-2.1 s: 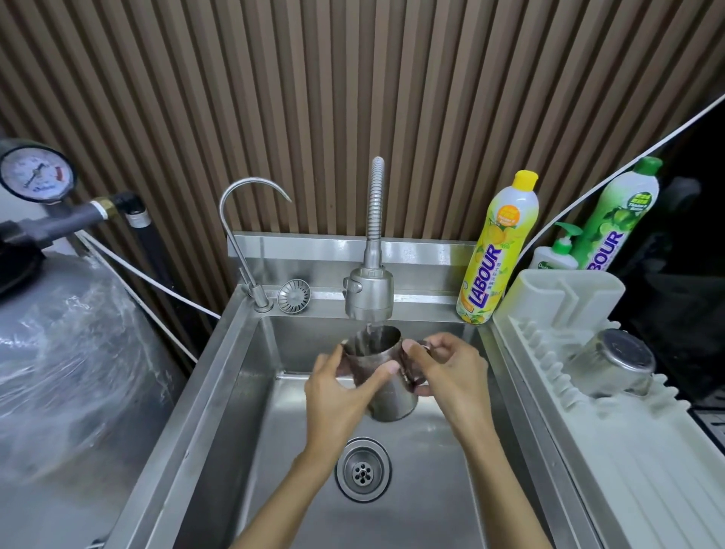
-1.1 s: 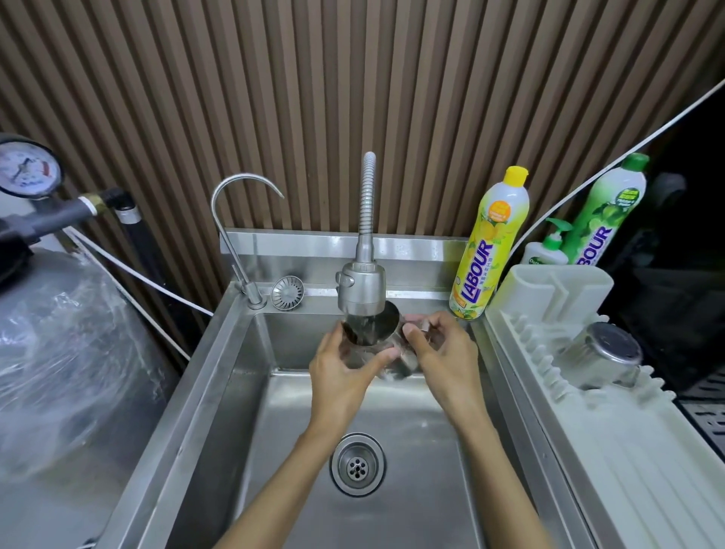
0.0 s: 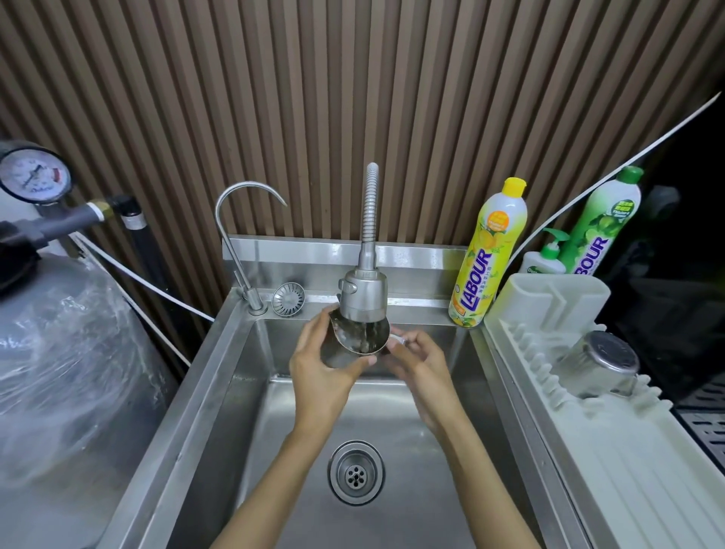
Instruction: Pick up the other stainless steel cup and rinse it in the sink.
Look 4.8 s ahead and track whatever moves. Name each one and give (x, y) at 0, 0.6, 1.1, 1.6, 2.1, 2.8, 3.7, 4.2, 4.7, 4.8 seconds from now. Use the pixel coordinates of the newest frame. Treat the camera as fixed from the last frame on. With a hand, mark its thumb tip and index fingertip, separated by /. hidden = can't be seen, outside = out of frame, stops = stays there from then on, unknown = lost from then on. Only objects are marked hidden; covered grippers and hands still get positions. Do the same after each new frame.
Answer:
stainless steel cup with handle: (357, 338) (373, 343) (350, 367) (368, 337) (368, 367) (341, 344) (393, 328) (364, 346) (356, 348) (356, 349)
left hand: (379, 361)/(344, 306) (396, 371)/(370, 335) (381, 350)/(343, 325) (388, 365)/(358, 313) (380, 359)/(366, 334) (375, 342)/(340, 302) (368, 379)/(371, 383) (386, 368)/(350, 328) (384, 366)/(341, 310) (389, 369)/(344, 311)
right hand: (386, 341)/(397, 350) (400, 336)/(402, 339) (383, 341)/(383, 360) (399, 334)/(405, 338) (396, 330)/(409, 349) (372, 341)/(372, 353) (377, 343)/(369, 326) (392, 341)/(404, 349) (390, 339)/(393, 351) (391, 338)/(392, 351)

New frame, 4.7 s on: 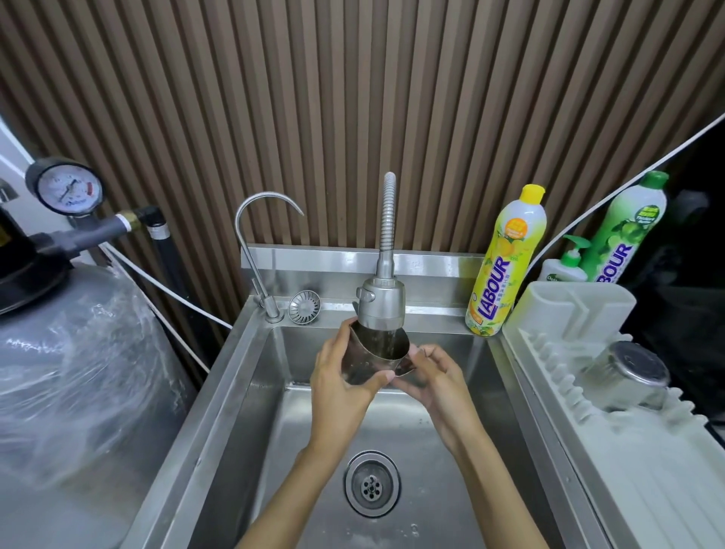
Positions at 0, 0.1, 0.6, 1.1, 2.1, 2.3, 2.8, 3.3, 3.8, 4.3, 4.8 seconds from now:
stainless steel cup with handle: (373, 357) (373, 358) (377, 343) (396, 360) (382, 343) (369, 341) (398, 370) (368, 363) (384, 346) (386, 380) (369, 347)
left hand: (402, 375)/(359, 318) (407, 378)/(361, 320) (390, 371)/(358, 310) (413, 360)/(385, 333) (407, 369)/(376, 330) (390, 364)/(358, 304) (414, 383)/(394, 361) (402, 372)/(353, 326) (408, 371)/(374, 322) (409, 375)/(375, 350) (402, 366)/(364, 306)
right hand: (407, 347)/(410, 360) (409, 346)/(410, 360) (406, 345)/(419, 355) (418, 319)/(429, 333) (410, 337)/(418, 342) (401, 345)/(408, 354) (417, 348)/(428, 356) (401, 357)/(402, 371) (414, 345)/(422, 352) (415, 351)/(421, 363) (398, 353)/(400, 360)

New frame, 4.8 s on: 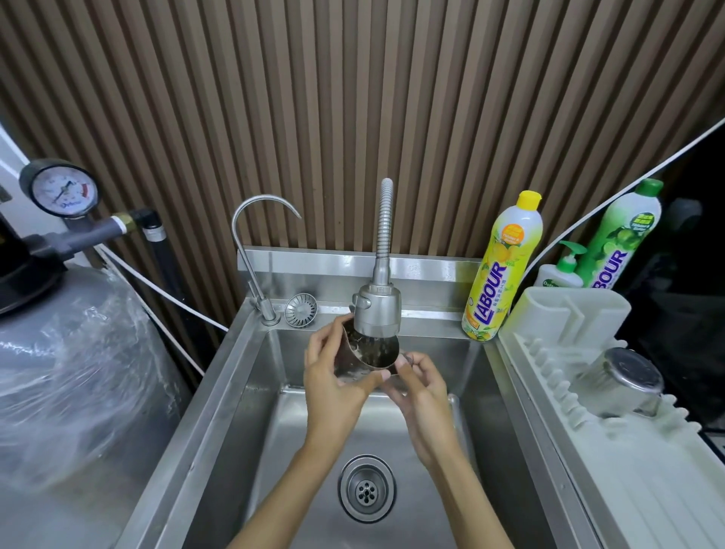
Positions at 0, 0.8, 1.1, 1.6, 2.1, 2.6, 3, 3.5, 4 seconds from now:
stainless steel cup with handle: (365, 352) (366, 348) (378, 387) (362, 340) (389, 358) (355, 366) (380, 347) (375, 379) (370, 337)
left hand: (397, 372)/(360, 312) (400, 367)/(362, 307) (407, 374)/(371, 361) (389, 364)/(362, 301) (406, 378)/(389, 345) (393, 360)/(354, 325) (407, 382)/(381, 332) (399, 366)/(371, 338) (397, 359)/(361, 299)
right hand: (394, 358)/(396, 365) (393, 354)/(392, 357) (407, 352)/(412, 364) (383, 348)/(388, 357) (413, 347)/(416, 344) (389, 352)/(388, 364) (409, 349)/(415, 350) (402, 349)/(410, 364) (398, 343)/(408, 350)

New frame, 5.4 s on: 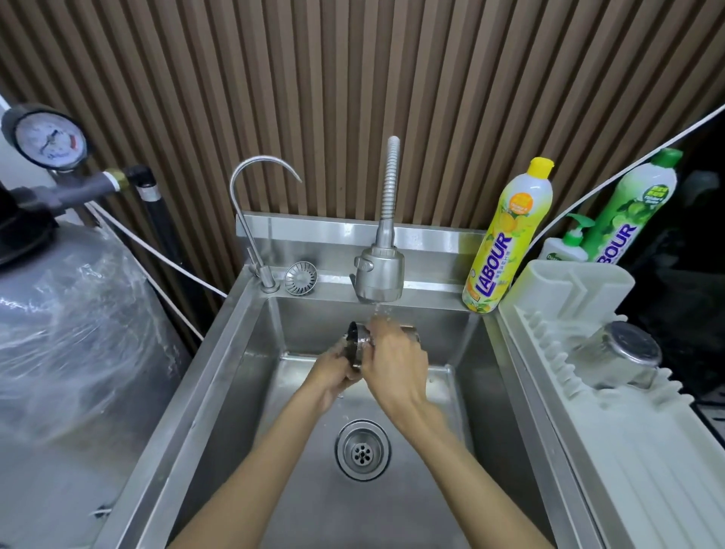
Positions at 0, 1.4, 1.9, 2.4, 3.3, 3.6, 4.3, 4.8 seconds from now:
stainless steel cup with handle: (382, 344) (366, 320) (373, 306) (393, 343) (390, 327) (372, 311) (368, 311) (393, 332)
left hand: (345, 384)/(365, 359) (399, 336)/(351, 276) (401, 331)/(359, 271) (406, 333)/(382, 320) (404, 333)/(381, 305) (398, 331)/(362, 272) (393, 332)/(356, 273) (413, 336)/(387, 317)
right hand: (375, 334)/(374, 314) (396, 326)/(404, 338) (402, 312)/(414, 321) (412, 305)/(429, 322) (415, 312)/(428, 327) (396, 314)/(407, 326) (398, 315)/(410, 323) (414, 309)/(430, 321)

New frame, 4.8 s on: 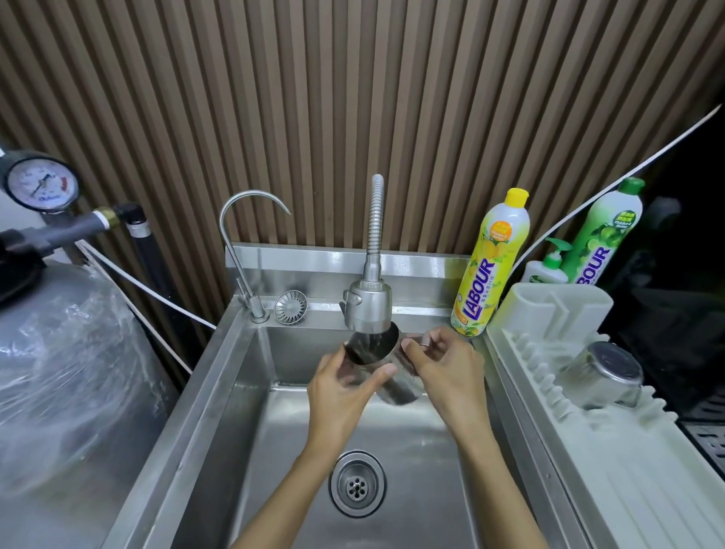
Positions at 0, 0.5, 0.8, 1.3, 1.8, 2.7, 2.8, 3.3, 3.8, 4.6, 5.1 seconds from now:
stainless steel cup with handle: (383, 362) (354, 374) (383, 357) (366, 376) (365, 345) (364, 341) (358, 342) (397, 341) (357, 347) (360, 347) (397, 353)
left hand: (403, 366)/(377, 347) (388, 363)/(348, 331) (400, 375)/(378, 341) (394, 362)/(358, 335) (394, 365)/(357, 310) (389, 362)/(352, 308) (386, 363)/(349, 305) (405, 358)/(382, 333) (394, 354)/(346, 307) (392, 367)/(354, 307) (403, 378)/(385, 340)
right hand: (403, 338)/(419, 351) (388, 354)/(391, 370) (406, 338)/(416, 345) (398, 344)/(401, 365) (397, 341)/(410, 348) (395, 339)/(406, 345) (389, 342)/(396, 353) (418, 330)/(430, 343) (391, 343)/(395, 358) (389, 351)/(396, 365) (415, 338)/(428, 346)

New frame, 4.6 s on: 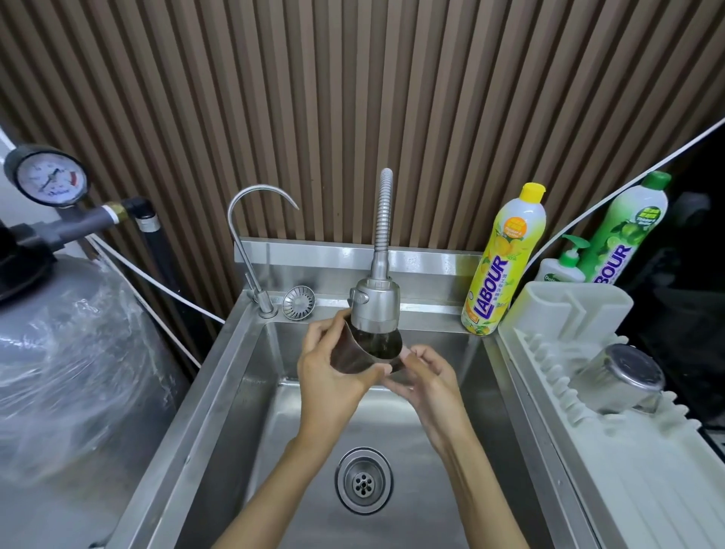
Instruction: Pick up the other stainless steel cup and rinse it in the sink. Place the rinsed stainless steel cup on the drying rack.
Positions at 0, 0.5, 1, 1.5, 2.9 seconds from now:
stainless steel cup with handle: (367, 346) (405, 353) (358, 376) (381, 367) (686, 429)
left hand: (399, 367)/(360, 306) (410, 379)/(392, 339) (397, 376)/(358, 329) (353, 351)/(378, 368) (670, 430)/(673, 395)
right hand: (396, 350)/(403, 365) (424, 338)/(436, 347) (392, 362)/(398, 375) (386, 369)/(370, 354) (640, 435)/(711, 415)

